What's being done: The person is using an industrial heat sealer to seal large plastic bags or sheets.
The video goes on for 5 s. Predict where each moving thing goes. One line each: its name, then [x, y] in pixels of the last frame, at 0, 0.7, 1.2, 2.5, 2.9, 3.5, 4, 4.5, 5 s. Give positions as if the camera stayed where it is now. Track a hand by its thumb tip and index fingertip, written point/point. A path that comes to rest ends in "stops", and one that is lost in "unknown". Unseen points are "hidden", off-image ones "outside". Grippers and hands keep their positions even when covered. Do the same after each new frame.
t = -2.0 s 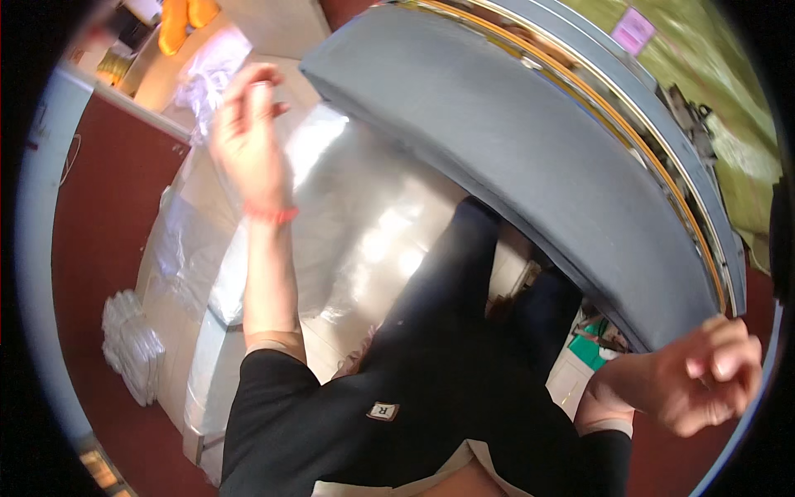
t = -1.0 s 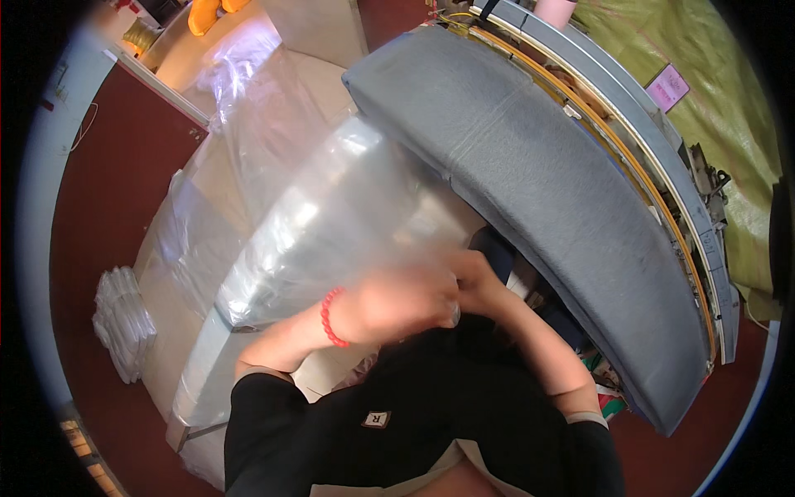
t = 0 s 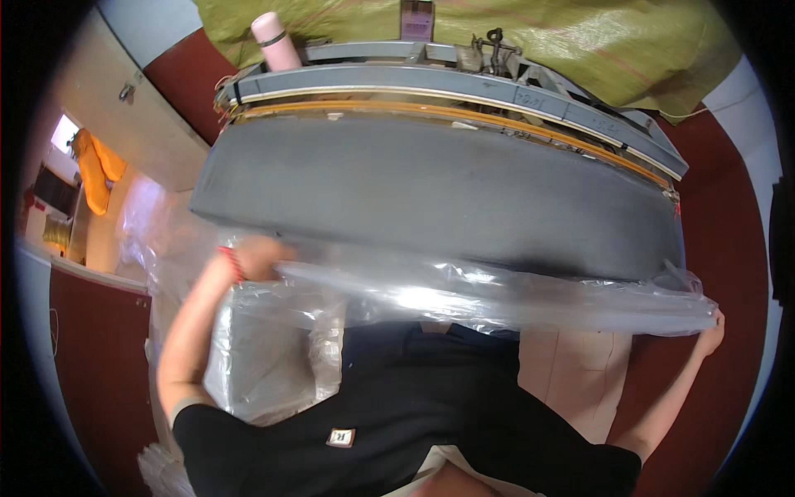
large clear plastic bag: [447, 298] [409, 239] [461, 225] [441, 315] stops
clear plastic sheet: [238, 476] [238, 476] [238, 476] [238, 476] [250, 479] [211, 359] [462, 260] [560, 224] [588, 229]
left hand: [279, 278]/[290, 265] [238, 164]/[230, 154] [260, 153]/[247, 141] [207, 373]/[196, 373] [235, 460]/[236, 461] [217, 232]/[228, 194] [179, 106]/[180, 105] [330, 144]/[321, 152] [325, 160]/[315, 165]
right hand: [715, 310]/[714, 310] [651, 264]/[653, 257] [697, 185]/[703, 182] [635, 156]/[648, 144] [602, 128]/[613, 109] [297, 248]/[270, 193] [601, 285]/[605, 278] [673, 246]/[674, 246] [658, 289]/[662, 288]

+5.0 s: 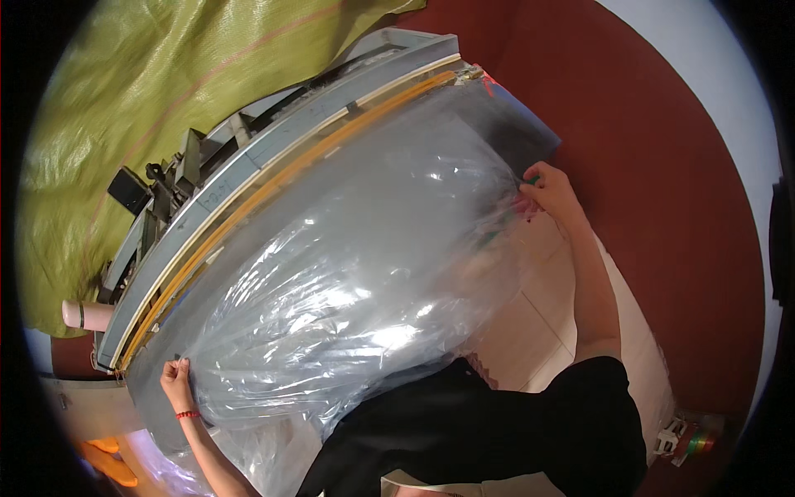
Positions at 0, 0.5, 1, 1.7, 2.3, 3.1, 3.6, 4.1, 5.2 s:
large clear plastic bag: [360, 373] [360, 373] [360, 373] [320, 375] [321, 367] [319, 317] [321, 327] [304, 342] [317, 351]
clear plastic sheet: [348, 273] [335, 284] [263, 357] [259, 365] [270, 358] [276, 284] [263, 292] [254, 336] [259, 363]
left hand: [183, 360]/[182, 370] [176, 356]/[178, 368] [174, 419]/[171, 416] [175, 404]/[164, 394] [164, 381]/[161, 385] [128, 353]/[133, 356] [128, 360]/[129, 354] [136, 367]/[136, 365] [210, 356]/[208, 354]
right hand: [526, 185]/[532, 177] [459, 125]/[472, 125] [495, 115]/[501, 113] [515, 107]/[519, 106] [553, 93]/[549, 92] [450, 76]/[453, 78] [467, 66]/[461, 71] [510, 81]/[515, 76] [278, 222]/[284, 218]

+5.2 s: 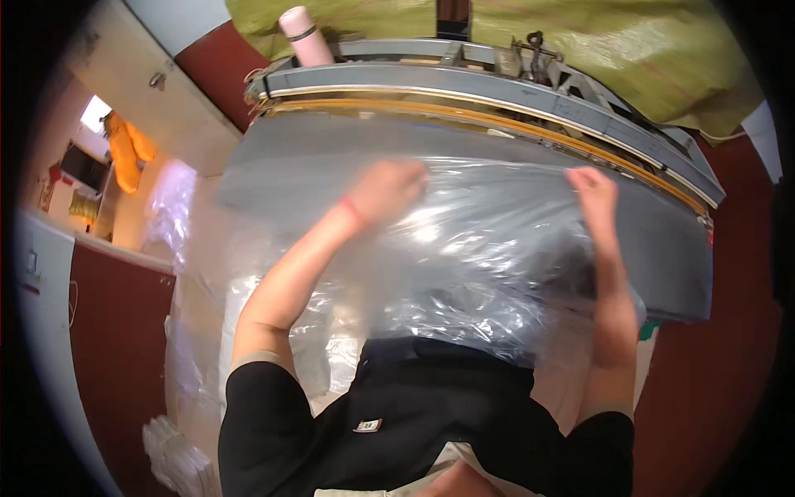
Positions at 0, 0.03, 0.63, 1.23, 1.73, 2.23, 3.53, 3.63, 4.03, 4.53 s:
large clear plastic bag: [447, 273] [442, 275] [452, 267] [473, 272] [489, 273] [426, 246] [421, 247] [434, 261] [429, 257] [436, 256]
clear plastic sheet: [460, 236] [454, 237] [450, 243] [476, 255] [492, 257] [426, 229] [416, 224] [430, 237] [425, 233] [434, 237]
left hand: [414, 185]/[413, 182] [420, 194]/[419, 192] [293, 173]/[287, 159] [462, 282]/[462, 278] [397, 255]/[391, 255] [157, 109]/[157, 101] [252, 110]/[250, 105] [296, 160]/[296, 156] [317, 166]/[311, 142] [332, 151]/[323, 125]
right hand: [570, 173]/[570, 175] [587, 176]/[587, 178] [707, 273]/[707, 277] [703, 260]/[705, 267] [704, 262]/[707, 268] [705, 262]/[707, 269] [706, 268]/[707, 275] [708, 271]/[708, 277] [713, 275]/[712, 274] [726, 292]/[722, 287]

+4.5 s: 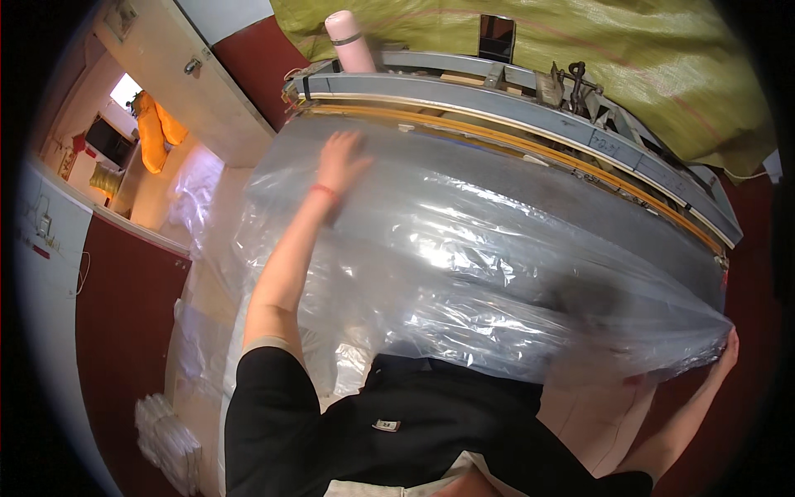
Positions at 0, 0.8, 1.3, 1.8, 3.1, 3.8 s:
large clear plastic bag: [460, 273] [522, 257] [540, 252] [525, 257] [461, 327] [541, 286]
clear plastic sheet: [460, 255] [534, 239] [548, 239] [531, 240] [462, 321] [549, 271]
left hand: [367, 159]/[360, 133] [322, 115]/[323, 119] [326, 110]/[325, 115] [342, 117]/[343, 117] [228, 179]/[230, 174] [340, 118]/[330, 113]
right hand: [734, 331]/[731, 326] [709, 245]/[709, 247] [720, 251]/[717, 253] [727, 262]/[725, 266] [734, 329]/[733, 330] [717, 310]/[718, 318]

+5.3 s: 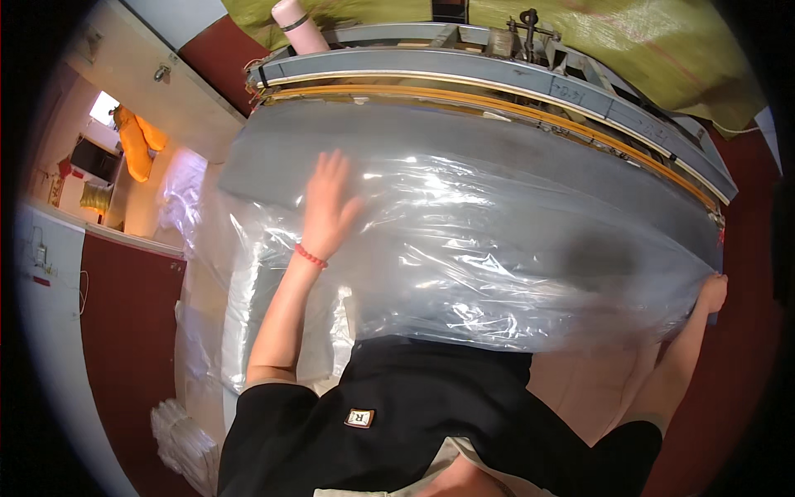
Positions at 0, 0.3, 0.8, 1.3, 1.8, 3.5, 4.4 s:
large clear plastic bag: [460, 255] [458, 252] [458, 253] [499, 233] [499, 214] [422, 267] [421, 252]
clear plastic sheet: [460, 236] [457, 233] [458, 234] [504, 215] [507, 199] [425, 247] [419, 233]
left hand: [359, 196]/[347, 160] [356, 165]/[354, 152] [365, 147]/[361, 140] [313, 110]/[318, 114] [302, 90]/[302, 98] [418, 133]/[408, 121] [193, 186]/[195, 179]
right hand: [718, 272]/[719, 279] [716, 268]/[718, 275] [731, 282]/[728, 279] [733, 244]/[729, 245] [701, 193]/[700, 201] [428, 146]/[421, 148] [717, 256]/[715, 262]

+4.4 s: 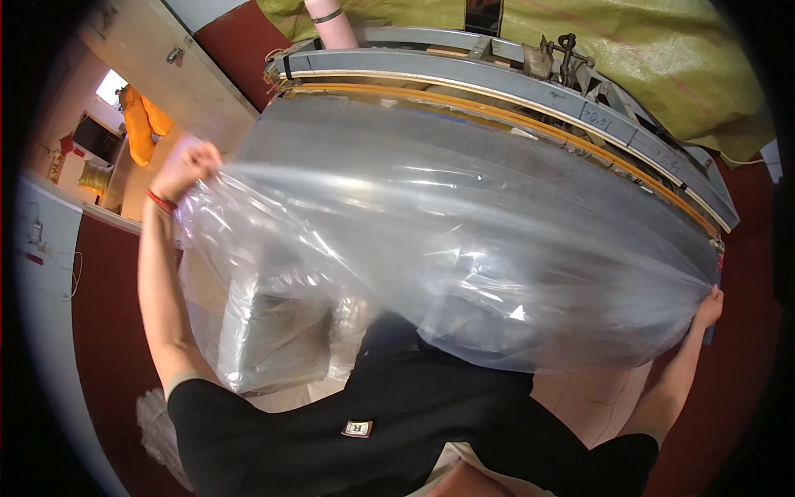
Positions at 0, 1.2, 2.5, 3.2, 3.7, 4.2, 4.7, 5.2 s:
large clear plastic bag: [447, 261] [475, 263] [517, 230] [469, 240] [478, 258] [474, 250] [481, 250] [483, 259]
clear plastic sheet: [447, 242] [477, 245] [523, 214] [470, 228] [478, 246] [475, 237] [482, 237] [485, 247]
left hand: [213, 171]/[216, 164] [370, 139]/[366, 132] [325, 91]/[326, 94] [313, 187]/[306, 162] [343, 205]/[344, 193] [328, 129]/[344, 124] [355, 139]/[353, 139] [394, 166]/[397, 132]
right hand: [716, 284]/[714, 290] [729, 313]/[725, 309] [722, 224]/[724, 229] [666, 244]/[667, 246] [693, 286]/[693, 290] stops

